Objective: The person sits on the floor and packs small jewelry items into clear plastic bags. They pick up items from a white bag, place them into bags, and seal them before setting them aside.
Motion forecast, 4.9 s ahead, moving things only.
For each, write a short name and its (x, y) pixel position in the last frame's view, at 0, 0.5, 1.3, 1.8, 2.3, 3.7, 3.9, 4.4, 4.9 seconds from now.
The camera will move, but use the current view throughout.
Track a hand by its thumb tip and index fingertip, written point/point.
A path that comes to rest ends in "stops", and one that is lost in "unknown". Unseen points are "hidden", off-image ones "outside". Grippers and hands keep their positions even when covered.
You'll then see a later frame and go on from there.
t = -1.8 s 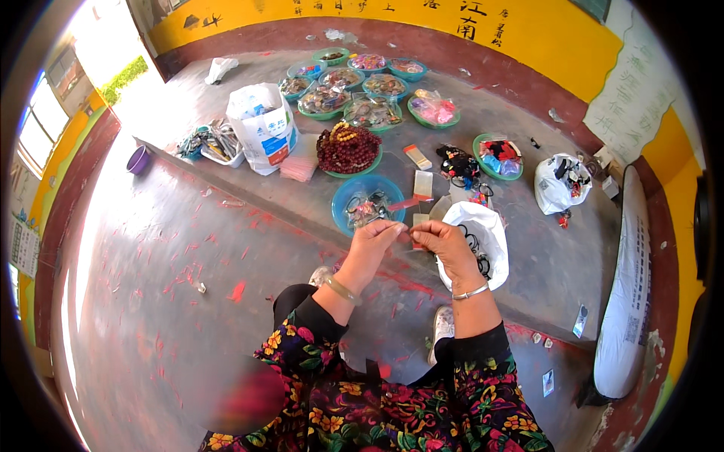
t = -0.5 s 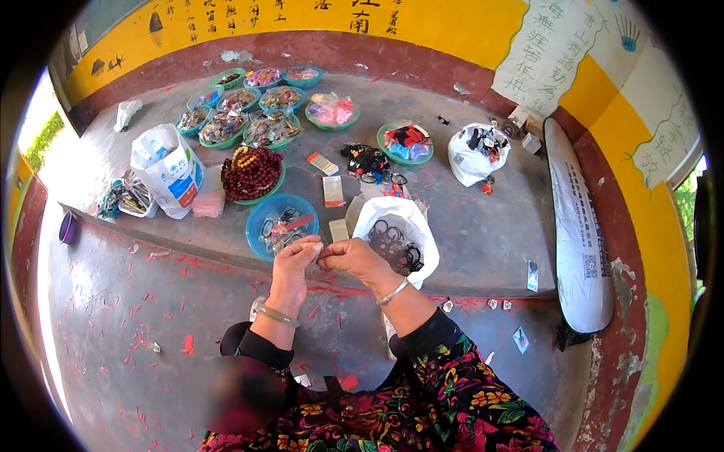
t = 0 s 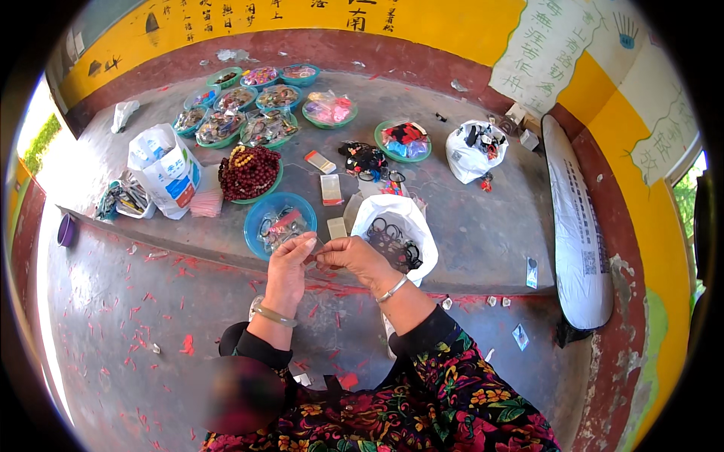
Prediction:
small clear plastic bag: (305, 238) (313, 240) (313, 238) (318, 230) (318, 228) (319, 239) (313, 241) (302, 238) (321, 239)
left hand: (309, 242)/(310, 238) (314, 245)/(316, 239) (316, 246)/(317, 241) (319, 246)/(318, 240) (311, 242)/(314, 241) (320, 241)/(324, 241) (315, 240)/(322, 242) (307, 241)/(315, 239) (318, 245)/(325, 249)
right hand: (321, 258)/(317, 256) (323, 254)/(324, 253) (325, 248)/(326, 249) (330, 240)/(333, 243) (331, 244)/(330, 243) (332, 242)/(338, 245) (325, 249)/(326, 249) (317, 250)/(320, 242) (330, 247)/(329, 244)

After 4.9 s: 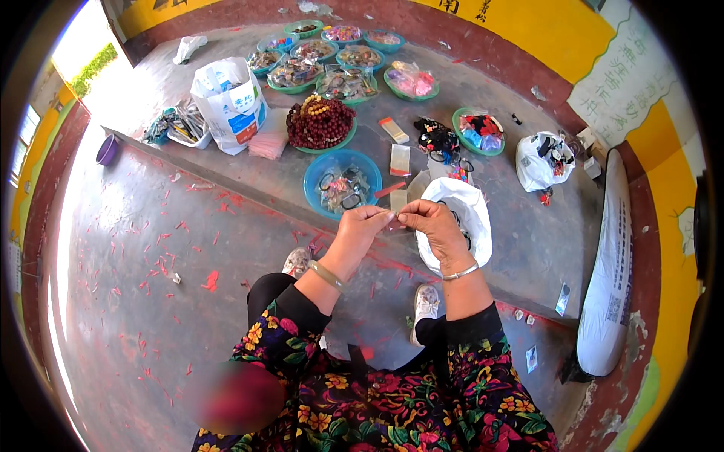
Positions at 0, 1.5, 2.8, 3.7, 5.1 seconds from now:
left hand: (390, 212)/(394, 217) (370, 196)/(390, 203) (380, 208)/(381, 206) (390, 214)/(389, 214) (381, 221)/(375, 220)
right hand: (401, 217)/(400, 214) (411, 210)/(412, 202) (427, 193)/(421, 183) (422, 197)/(408, 199) (395, 227)/(401, 232)

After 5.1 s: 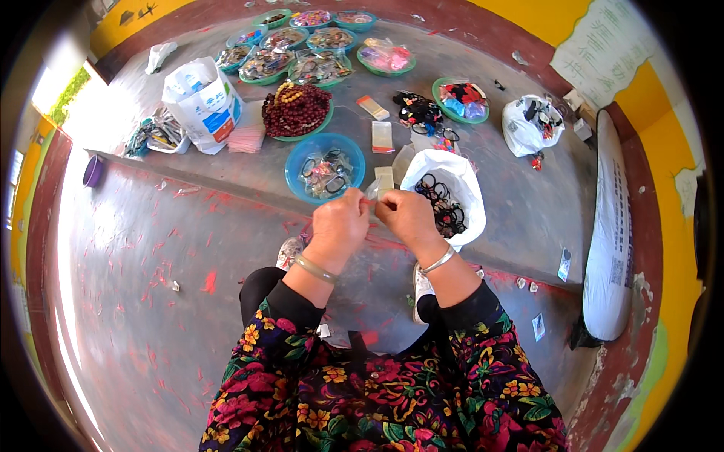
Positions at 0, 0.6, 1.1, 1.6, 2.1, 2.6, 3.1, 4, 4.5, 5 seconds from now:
black elastic band with charm: hidden hidden hidden hidden hidden hidden (431, 180) (383, 199) stops
left hand: (363, 201)/(357, 201) (365, 206)/(358, 202) (363, 195)/(355, 196) (351, 188)/(355, 184) (352, 187)/(356, 184) (357, 186)/(361, 184) (358, 185)/(363, 185) (367, 204)/(369, 207) stops
right hand: (378, 206)/(386, 210) (378, 202)/(385, 210) (376, 197)/(376, 210) (374, 196)/(376, 203) (434, 215)/(427, 210) (439, 210)/(438, 207) (437, 176)/(432, 175) (391, 200)/(388, 196) stops

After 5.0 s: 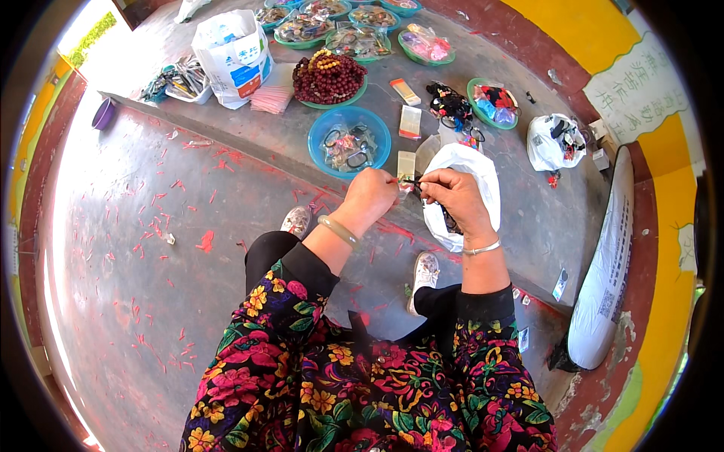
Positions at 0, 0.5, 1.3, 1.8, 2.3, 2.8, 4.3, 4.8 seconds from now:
small clear plastic bag: (405, 188) (406, 189) (406, 193) (403, 196) (407, 199) (410, 202) stops
black elastic band with charm: (414, 186) (416, 188) (413, 189) (407, 194) (413, 193) (418, 192) (416, 200) (416, 202)
left hand: (393, 187)/(395, 192) (392, 186)/(394, 190) (392, 188)/(393, 192) (396, 193)/(397, 202) (404, 195)/(405, 204) (406, 199)/(405, 206) stops
right hand: (425, 187)/(420, 184) (428, 187)/(423, 188) (422, 186)/(419, 182) (410, 193)/(409, 189) (415, 198)/(411, 181) (420, 191)/(416, 185) (417, 215)/(406, 203) (412, 218)/(405, 204)

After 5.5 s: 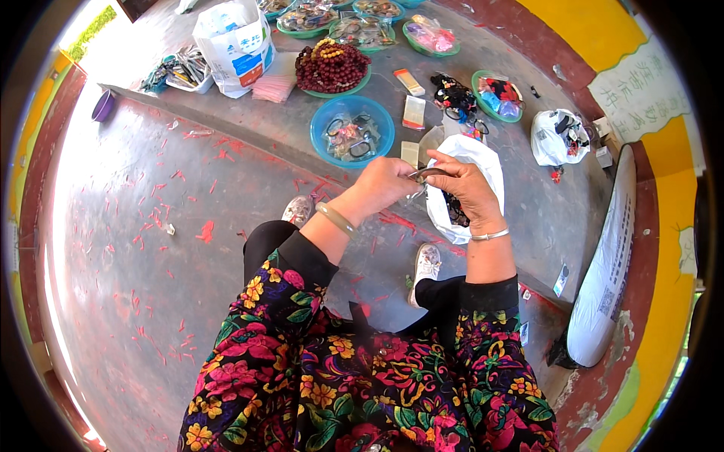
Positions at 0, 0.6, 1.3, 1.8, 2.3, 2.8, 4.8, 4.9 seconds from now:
black elastic band with charm: (428, 177) (424, 182) (431, 177) (428, 184) (425, 192) (420, 186) (413, 183) (414, 183)
left hand: (419, 189)/(415, 182) (419, 195)/(427, 184) (425, 182)/(430, 184) (422, 180)/(430, 180) (422, 173)/(430, 181) (419, 169)/(424, 180) (413, 157)/(425, 160) (412, 157)/(423, 160)
right hand: (430, 182)/(425, 172) (427, 186)/(421, 182) (453, 166)/(449, 162) (448, 174)/(447, 169) (438, 178)/(439, 173) (436, 178)/(436, 171) (429, 171)/(431, 162) (430, 168)/(430, 160)

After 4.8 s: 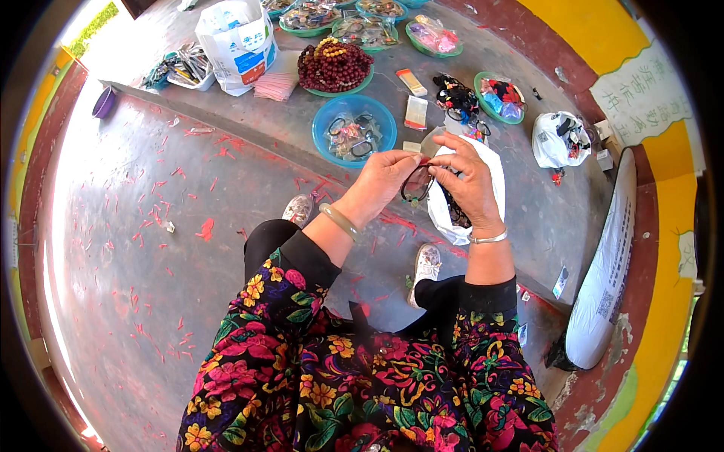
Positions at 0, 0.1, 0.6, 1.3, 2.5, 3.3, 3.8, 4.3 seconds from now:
small clear plastic bag: (417, 182) (418, 182) (419, 182) (415, 185) (418, 185) (415, 162) stops
left hand: (417, 157)/(429, 161) (416, 158)/(427, 161) (420, 160)/(431, 165) (419, 158)/(428, 169) (419, 170)/(423, 171) (411, 153)/(417, 150) (411, 155)/(414, 153) (408, 155)/(412, 155)
right hand: (433, 172)/(435, 164) (433, 169)/(434, 161) (434, 170)/(436, 164) (424, 185)/(425, 175) (432, 177)/(432, 172) (429, 161)/(428, 152) stops

